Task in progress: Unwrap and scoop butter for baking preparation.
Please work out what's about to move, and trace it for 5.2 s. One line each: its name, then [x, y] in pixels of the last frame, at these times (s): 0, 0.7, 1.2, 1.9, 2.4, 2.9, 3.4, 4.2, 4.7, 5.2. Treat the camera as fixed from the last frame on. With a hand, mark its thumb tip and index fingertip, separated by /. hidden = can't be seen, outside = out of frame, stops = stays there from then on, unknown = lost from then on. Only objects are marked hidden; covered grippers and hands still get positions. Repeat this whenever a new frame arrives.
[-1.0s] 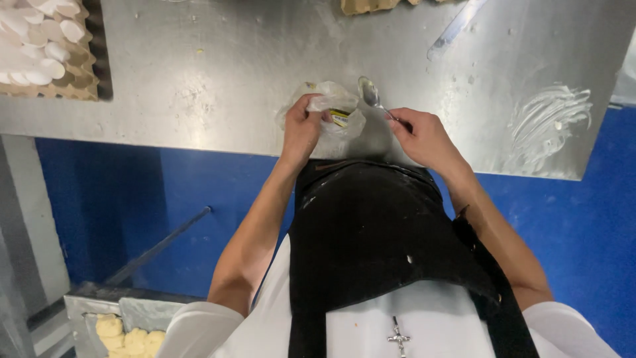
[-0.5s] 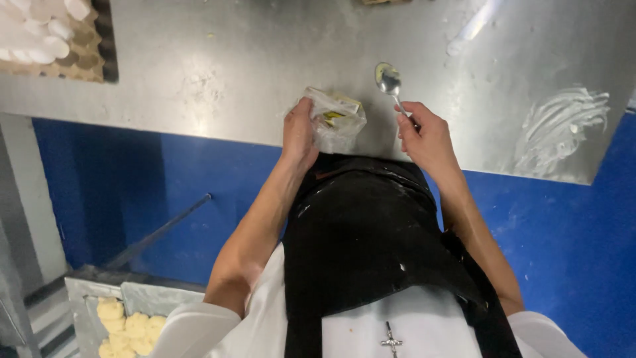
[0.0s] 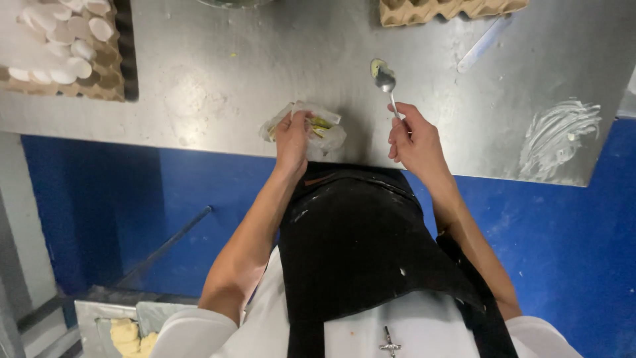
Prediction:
metal spoon: [391, 93] [324, 113] [345, 117] [396, 70] outside outside outside [484, 115] [539, 67] [598, 192]
clear plastic bag with yellow packet: [306, 127] [305, 117] [307, 110] [306, 111] [312, 108] [310, 102] [311, 100] [304, 116] [292, 128] [295, 132]
stack of empty cardboard egg trays: [445, 10] [445, 10] [445, 10] [445, 10] [445, 10] [445, 10] outside [436, 62] [447, 49] [523, 132]
white butter wrapper paper: hidden hidden hidden hidden hidden outside outside [465, 66] outside outside
left hand: [303, 110]/[312, 115] [310, 103]/[319, 103] [314, 103]/[318, 88] [319, 90]/[318, 99] [322, 88]/[312, 105] [325, 80]/[314, 100] [329, 76]/[314, 99] [317, 105]/[299, 123] [310, 122]/[298, 139] [303, 127]/[292, 151]
right hand: [394, 122]/[388, 110] [335, 126]/[329, 118] [359, 134]/[351, 139] [394, 99]/[387, 94] [403, 28]/[395, 36] outside outside [448, 125]/[455, 132] [499, 78]/[514, 79] [539, 191]/[554, 191]

